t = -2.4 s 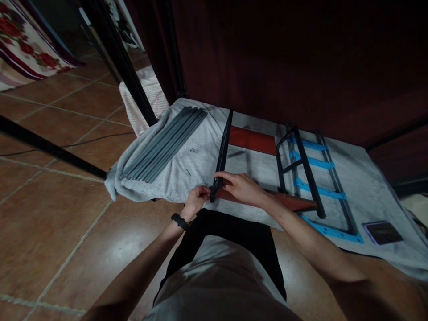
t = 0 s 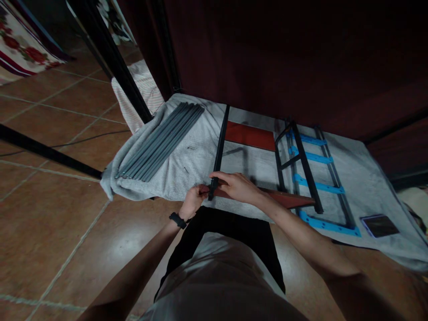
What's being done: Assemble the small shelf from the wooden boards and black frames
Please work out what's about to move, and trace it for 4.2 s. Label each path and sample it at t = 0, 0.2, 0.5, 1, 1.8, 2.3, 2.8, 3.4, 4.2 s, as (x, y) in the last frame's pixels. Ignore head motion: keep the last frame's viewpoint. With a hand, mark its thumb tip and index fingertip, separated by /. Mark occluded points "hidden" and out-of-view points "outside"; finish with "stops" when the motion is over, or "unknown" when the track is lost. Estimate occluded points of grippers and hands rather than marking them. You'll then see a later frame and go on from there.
left hand: (208, 196)/(209, 192) (207, 195)/(210, 189) (207, 196)/(212, 190) (206, 195)/(210, 185) (206, 195)/(211, 183) (205, 195)/(212, 186) (210, 180)/(211, 183) (208, 182)/(209, 182) (206, 195)/(207, 199)

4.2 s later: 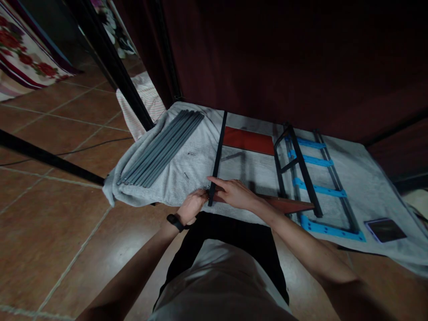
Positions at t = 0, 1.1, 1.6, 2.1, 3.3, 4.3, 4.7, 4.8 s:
large red-brown wooden board: (265, 202) (261, 199) (261, 199) (261, 199) (242, 195) (239, 194) stops
left hand: (207, 200)/(208, 204) (182, 176)/(182, 175) (189, 169)/(188, 170) (287, 220)/(301, 201) (304, 205)/(317, 198) (303, 203)/(305, 202) stops
right hand: (217, 193)/(208, 179) (293, 226)/(290, 208) (292, 232)/(285, 218) (319, 233)/(310, 221) (337, 205)/(328, 205) (328, 202)/(322, 202) (329, 206)/(320, 201) (328, 206)/(319, 203)

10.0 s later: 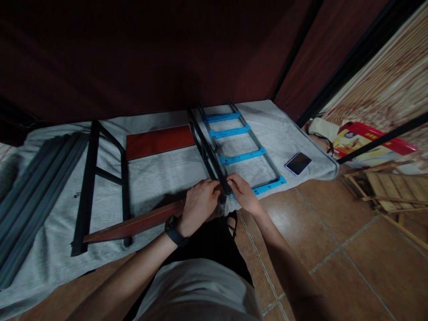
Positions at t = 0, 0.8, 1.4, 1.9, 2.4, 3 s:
left hand: (216, 191)/(221, 187) (217, 191)/(221, 185) (218, 190)/(227, 177) stops

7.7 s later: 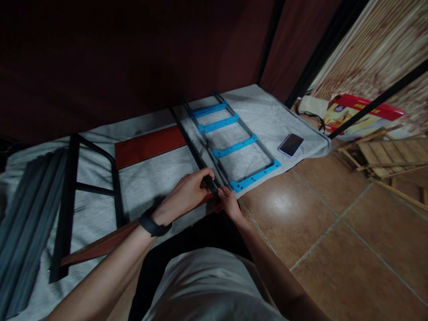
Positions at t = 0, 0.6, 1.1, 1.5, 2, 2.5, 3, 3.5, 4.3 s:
black metal side frame: (195, 152) (194, 156) (193, 157) (193, 158) (192, 159) (192, 160) (192, 159) (192, 158) (187, 157)
large red-brown wooden board: (132, 232) (130, 232) (130, 234) (131, 234) (130, 235) (131, 234) (132, 235) (133, 234) (144, 231)

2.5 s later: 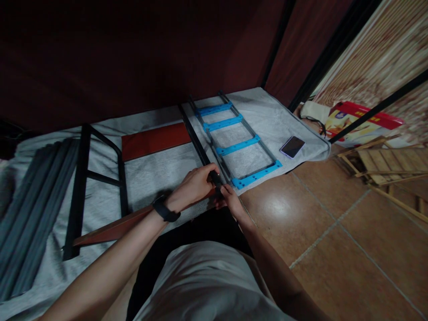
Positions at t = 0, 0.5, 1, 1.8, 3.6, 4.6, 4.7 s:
black metal side frame: (102, 178) (102, 178) (102, 178) (102, 178) (99, 185) (90, 178) (91, 178)
black metal side frame: (201, 151) (201, 150) (201, 150) (195, 150) (180, 144) (169, 131) (169, 131)
large red-brown wooden board: (140, 218) (140, 220) (141, 218) (150, 218) (153, 209) (140, 205) (140, 205)
left hand: (215, 184)/(220, 178) (215, 184)/(220, 178) (216, 184)/(221, 177) (215, 189)/(224, 178) (97, 156)/(100, 160) (86, 144)/(99, 146) (87, 145)/(98, 146)
right hand: (219, 187)/(219, 190) (220, 187)/(219, 190) (219, 189)/(219, 191) (225, 193)/(222, 193) (194, 128)/(194, 125) unknown

